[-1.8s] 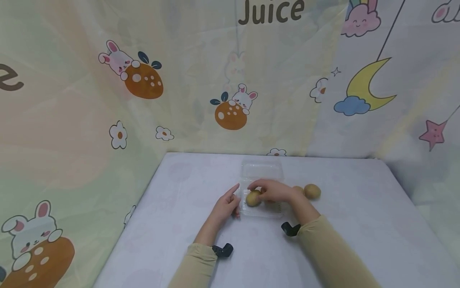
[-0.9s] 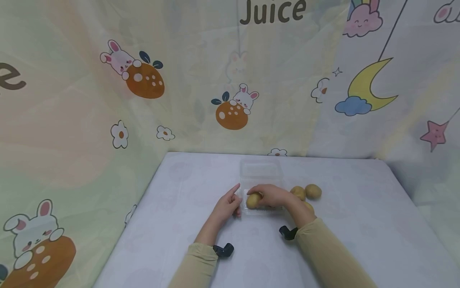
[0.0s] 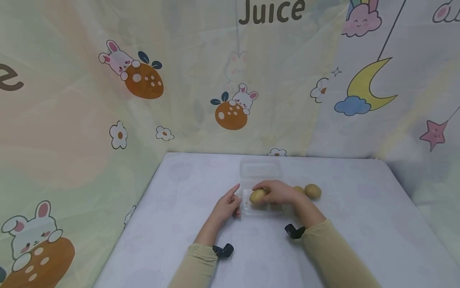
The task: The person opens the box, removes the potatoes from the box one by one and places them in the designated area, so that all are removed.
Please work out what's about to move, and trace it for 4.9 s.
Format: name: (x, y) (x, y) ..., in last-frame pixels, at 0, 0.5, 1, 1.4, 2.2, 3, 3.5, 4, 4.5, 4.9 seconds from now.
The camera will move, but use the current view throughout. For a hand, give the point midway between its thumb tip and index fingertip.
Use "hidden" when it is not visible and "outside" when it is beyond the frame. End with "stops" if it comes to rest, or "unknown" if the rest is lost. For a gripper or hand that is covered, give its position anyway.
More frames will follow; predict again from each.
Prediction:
oval yellow potato: (259, 197) (276, 191) (302, 194) (318, 200) (324, 206) stops
right hand: (257, 197) (276, 192) (301, 195) (318, 199) (324, 205) (323, 207) (329, 202) (320, 191) (296, 184) (282, 187)

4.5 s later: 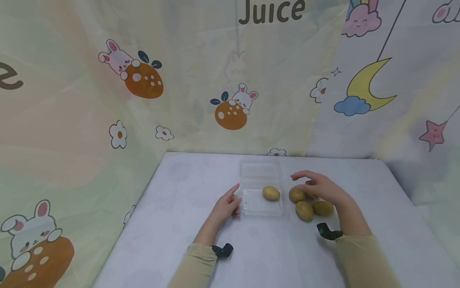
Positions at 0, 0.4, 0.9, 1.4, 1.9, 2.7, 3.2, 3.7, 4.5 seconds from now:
oval yellow potato: (271, 193) (271, 193) (271, 193) (269, 197) (264, 197) (259, 197) (256, 198) (254, 199) (256, 193)
right hand: (296, 184) (282, 187) (276, 191) (267, 195) (259, 196) (255, 195) (252, 197) (252, 200) (255, 196)

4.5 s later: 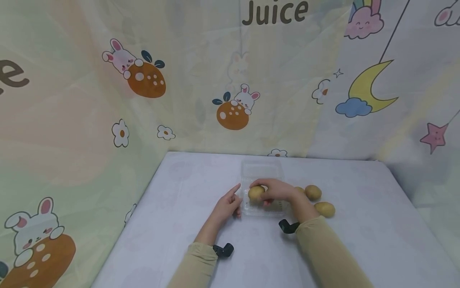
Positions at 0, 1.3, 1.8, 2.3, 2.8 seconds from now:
oval yellow potato: (257, 194) (327, 193) (333, 198) stops
right hand: (256, 196) (326, 192) (334, 196) stops

